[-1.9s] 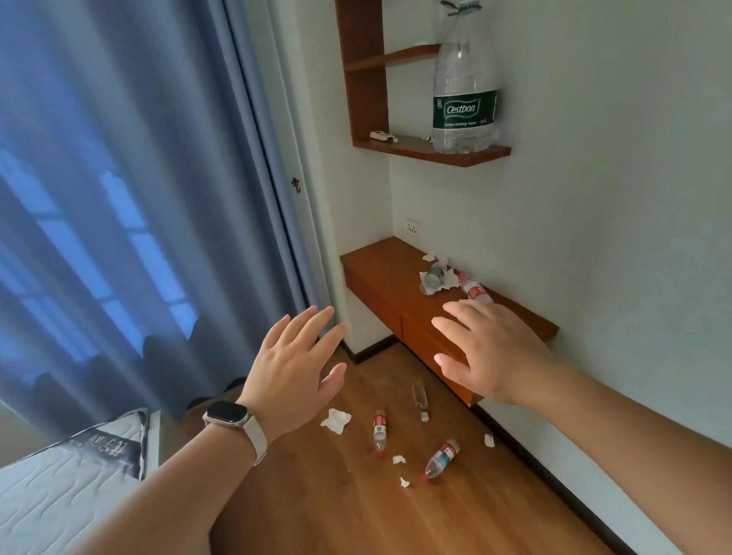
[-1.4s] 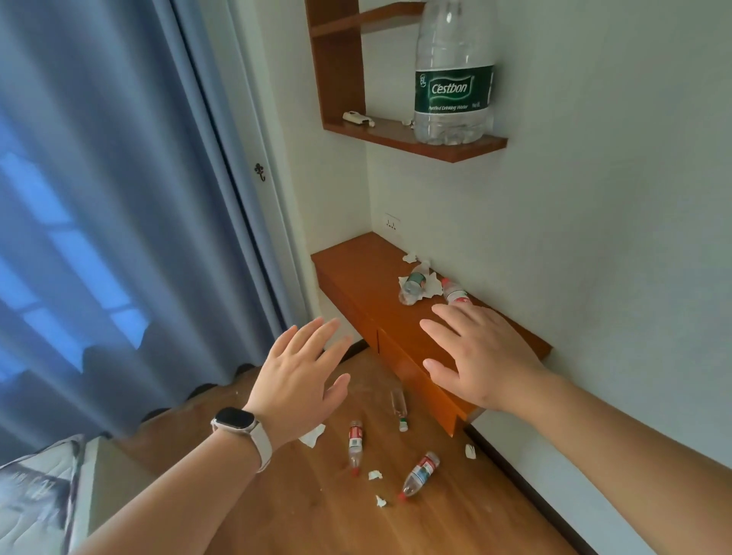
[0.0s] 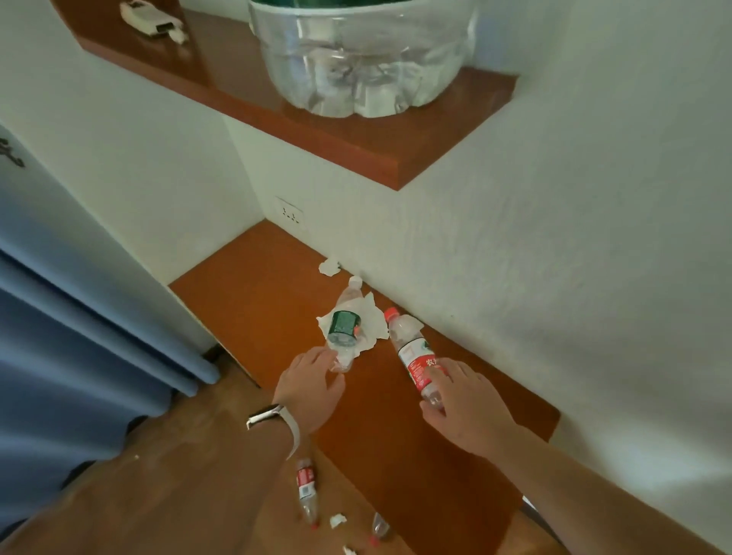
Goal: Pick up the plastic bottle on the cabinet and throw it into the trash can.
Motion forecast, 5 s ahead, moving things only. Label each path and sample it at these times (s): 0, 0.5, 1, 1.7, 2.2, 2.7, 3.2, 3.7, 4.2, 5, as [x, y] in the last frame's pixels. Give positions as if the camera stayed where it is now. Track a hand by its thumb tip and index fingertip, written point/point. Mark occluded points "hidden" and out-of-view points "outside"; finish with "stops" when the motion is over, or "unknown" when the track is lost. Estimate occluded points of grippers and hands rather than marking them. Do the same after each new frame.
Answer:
green-label plastic bottle with white cap: [345, 320] [346, 320] [348, 323] [360, 356] [520, 539] hidden hidden hidden hidden hidden
red-label plastic bottle with red cap: [415, 356] [416, 350] [418, 355] [439, 441] outside hidden hidden hidden hidden hidden
left hand: [343, 370]/[337, 346] [359, 336]/[335, 332] [357, 344]/[339, 338] [346, 393]/[342, 367] outside unknown
right hand: [417, 396]/[424, 360] [413, 370]/[435, 347] [410, 378]/[431, 361] [420, 461]/[463, 443] outside unknown

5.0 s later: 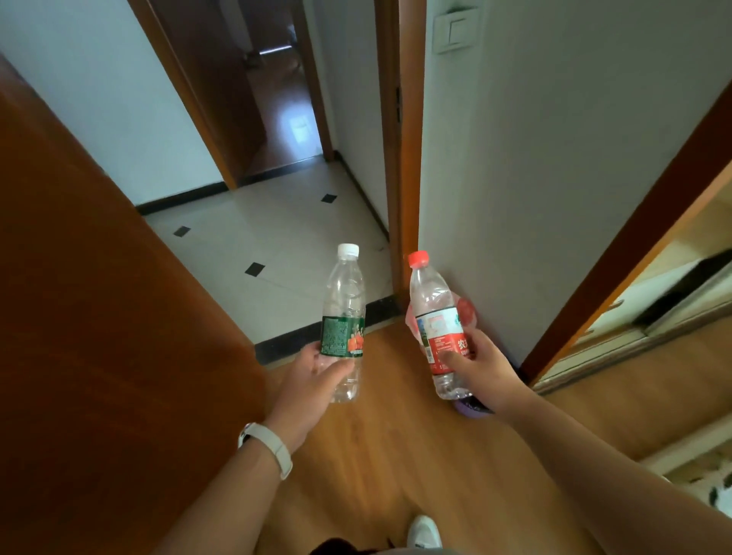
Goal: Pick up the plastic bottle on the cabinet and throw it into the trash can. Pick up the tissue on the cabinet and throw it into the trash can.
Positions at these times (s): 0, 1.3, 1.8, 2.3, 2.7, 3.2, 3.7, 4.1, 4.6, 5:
green-label plastic bottle with white cap: [343, 326] [408, 243] [417, 245] [430, 284] [443, 306] [430, 325] stops
red-label plastic bottle with red cap: [439, 327] [462, 276] [460, 273] [454, 302] [464, 325] [447, 334] stops
left hand: [355, 358]/[343, 341] [400, 236]/[401, 237] [417, 236]/[412, 235] [424, 285]/[424, 279] [434, 311]/[433, 303] [429, 309]/[436, 301] [424, 271]/[434, 267] [422, 229]/[436, 222] [452, 191]/[476, 181] [505, 221]/[540, 208]
right hand: [437, 349]/[450, 330] [438, 257]/[458, 257] [444, 252]/[461, 253] [436, 287]/[453, 290] [439, 314]/[459, 320] [447, 321]/[460, 319] [445, 283]/[457, 283] [442, 237]/[456, 242] [463, 201]/[492, 202] [520, 236]/[571, 238]

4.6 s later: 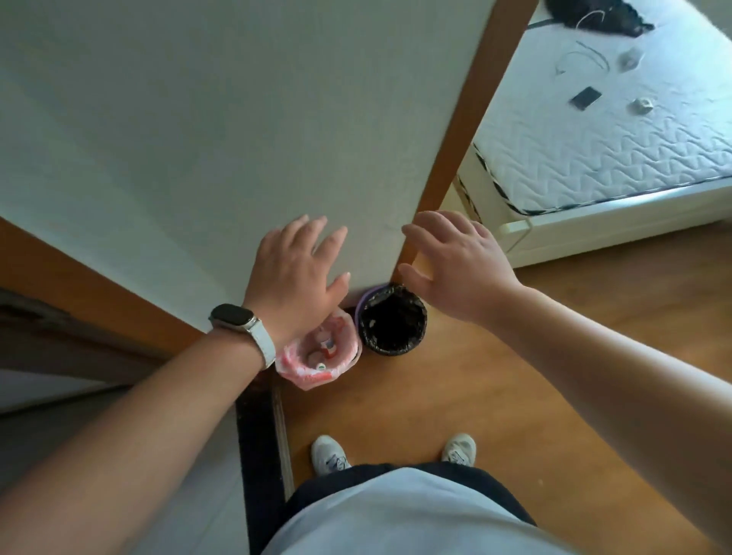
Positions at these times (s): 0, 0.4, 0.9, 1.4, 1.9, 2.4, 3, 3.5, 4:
left hand: [342, 273]/[334, 231] [544, 228]/[541, 180] outside outside outside outside outside outside outside
right hand: [402, 265]/[407, 228] [634, 224]/[635, 175] outside outside outside outside outside outside outside

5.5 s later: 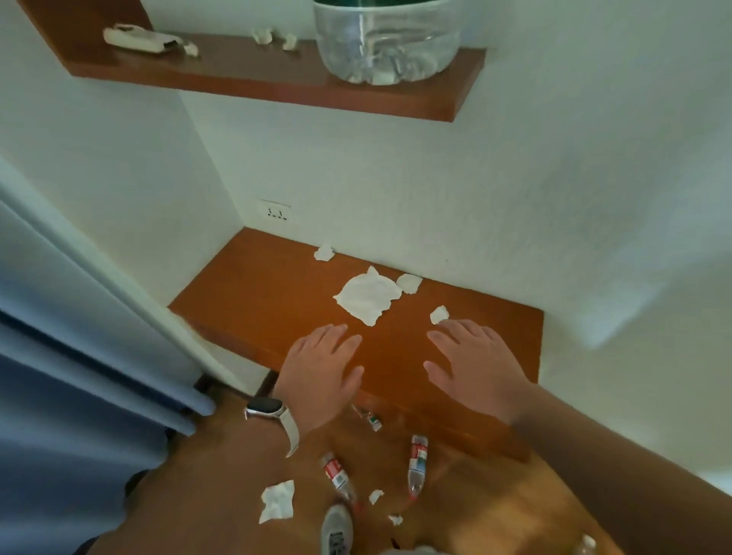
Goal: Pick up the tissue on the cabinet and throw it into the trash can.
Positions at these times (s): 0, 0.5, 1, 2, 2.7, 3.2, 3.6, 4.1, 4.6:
large white tissue: [367, 296] [367, 296] [367, 296] [392, 309] [394, 317] [533, 418] outside hidden hidden
small white paper scrap: [439, 315] [439, 315] [439, 315] [444, 333] [444, 364] [596, 507] outside hidden hidden
left hand: [366, 365]/[359, 335] [348, 320]/[349, 301] [365, 306]/[358, 290] [384, 313]/[383, 315] [389, 326]/[390, 331] [529, 436]/[525, 440] outside unknown
right hand: [424, 359]/[427, 331] [427, 336]/[438, 321] [429, 318]/[434, 305] [440, 329]/[438, 331] [434, 358]/[432, 358] [588, 501]/[577, 496] outside unknown

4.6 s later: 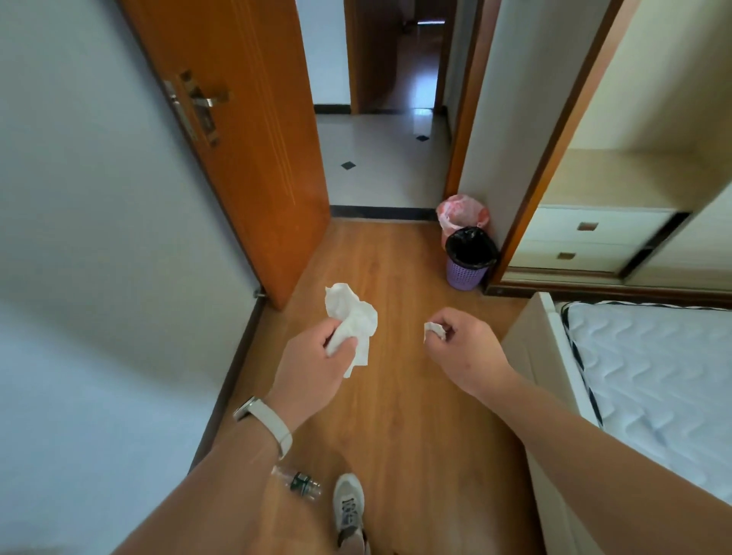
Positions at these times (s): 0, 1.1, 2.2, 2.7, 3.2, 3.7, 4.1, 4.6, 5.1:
large white tissue: [351, 322] [420, 190] [469, 164] [467, 175] [466, 217] [463, 261] [467, 266] stops
small white paper scrap: [435, 331] [476, 186] [524, 142] [507, 143] [494, 193] [480, 240] hidden hidden hidden
left hand: [352, 332]/[351, 345] [424, 172]/[423, 177] [473, 134]/[471, 139] [468, 141]/[463, 146] [469, 189]/[466, 192] [466, 236]/[466, 238] [462, 236]/[461, 234] [461, 210]/[462, 208] [451, 168]/[453, 163]
right hand: [426, 334]/[424, 334] [471, 187]/[471, 183] [520, 142]/[521, 143] [506, 143]/[505, 145] [492, 194]/[491, 194] [478, 241]/[478, 241] [476, 241]/[479, 242] [473, 209]/[477, 209] [471, 163]/[476, 163]

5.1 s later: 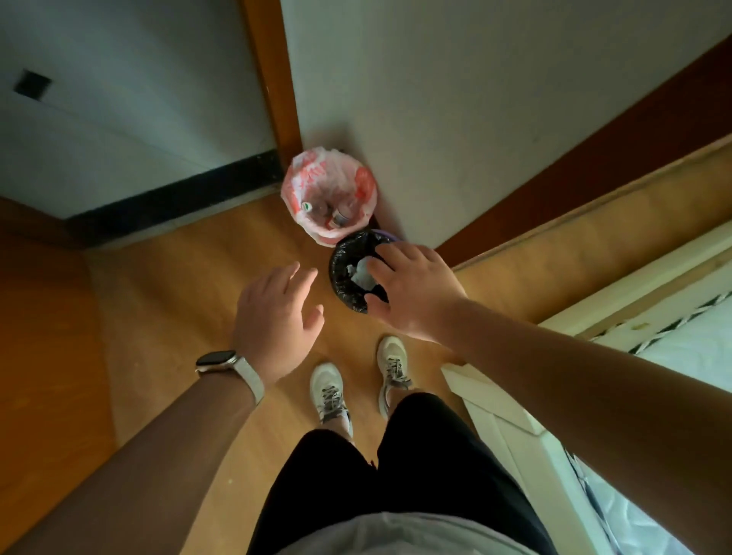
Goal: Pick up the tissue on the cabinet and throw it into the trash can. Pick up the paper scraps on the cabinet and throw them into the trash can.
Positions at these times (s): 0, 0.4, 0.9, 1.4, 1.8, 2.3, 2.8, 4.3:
left hand: [314, 308]/[308, 274] [303, 303]/[285, 256] [286, 330]/[217, 278] outside unknown
right hand: [367, 296]/[370, 262] [377, 278]/[370, 220] [398, 265]/[357, 199] outside unknown

